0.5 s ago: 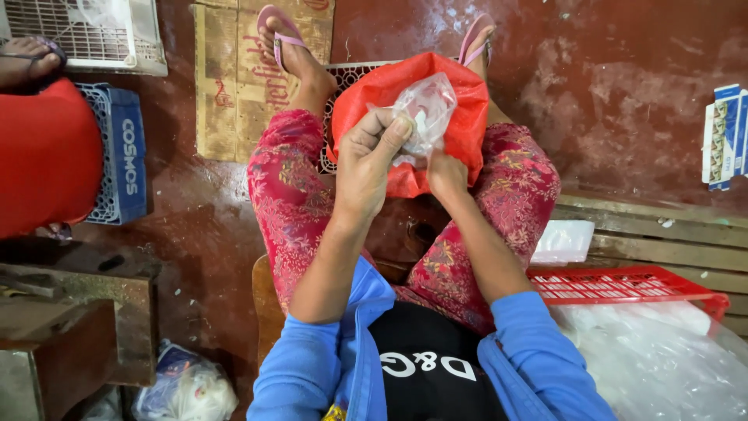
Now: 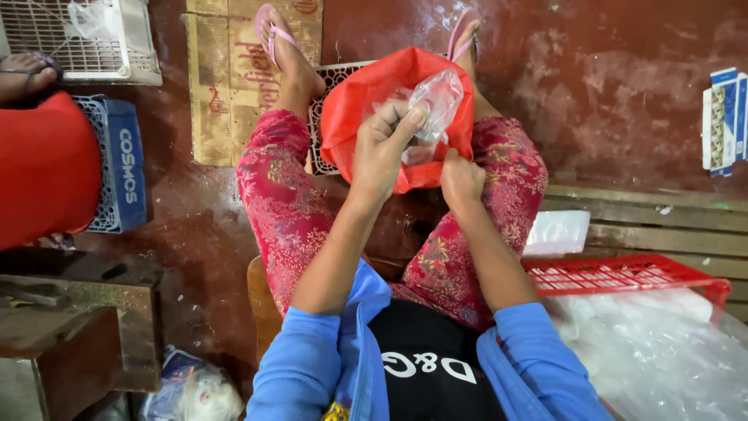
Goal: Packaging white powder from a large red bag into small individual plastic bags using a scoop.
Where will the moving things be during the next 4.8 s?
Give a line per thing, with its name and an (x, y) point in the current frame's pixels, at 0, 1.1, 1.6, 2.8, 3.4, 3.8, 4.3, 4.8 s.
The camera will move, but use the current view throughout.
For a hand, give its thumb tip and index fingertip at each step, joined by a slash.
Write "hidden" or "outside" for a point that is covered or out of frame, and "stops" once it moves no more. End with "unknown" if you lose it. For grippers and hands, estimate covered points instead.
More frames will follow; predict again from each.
small clear plastic bag: (430, 111) (432, 129) (421, 133) (426, 134) (434, 141) (440, 144) (430, 141) (420, 132)
small metal scoop: (444, 141) (454, 144) (448, 140) (415, 166) hidden hidden hidden hidden
left hand: (421, 113)/(423, 123) (429, 127)/(427, 132) (410, 134)/(410, 137) (417, 134)/(419, 132) (430, 141)/(426, 147) (430, 143)/(428, 140) (416, 132)/(420, 129) (412, 136)/(411, 136)
right hand: (453, 163)/(451, 162) (465, 166)/(460, 166) (456, 167)/(451, 160) (416, 169)/(420, 158) (445, 134)/(451, 135) (462, 133)/(462, 134) (431, 141)/(449, 130) (442, 132)/(449, 134)

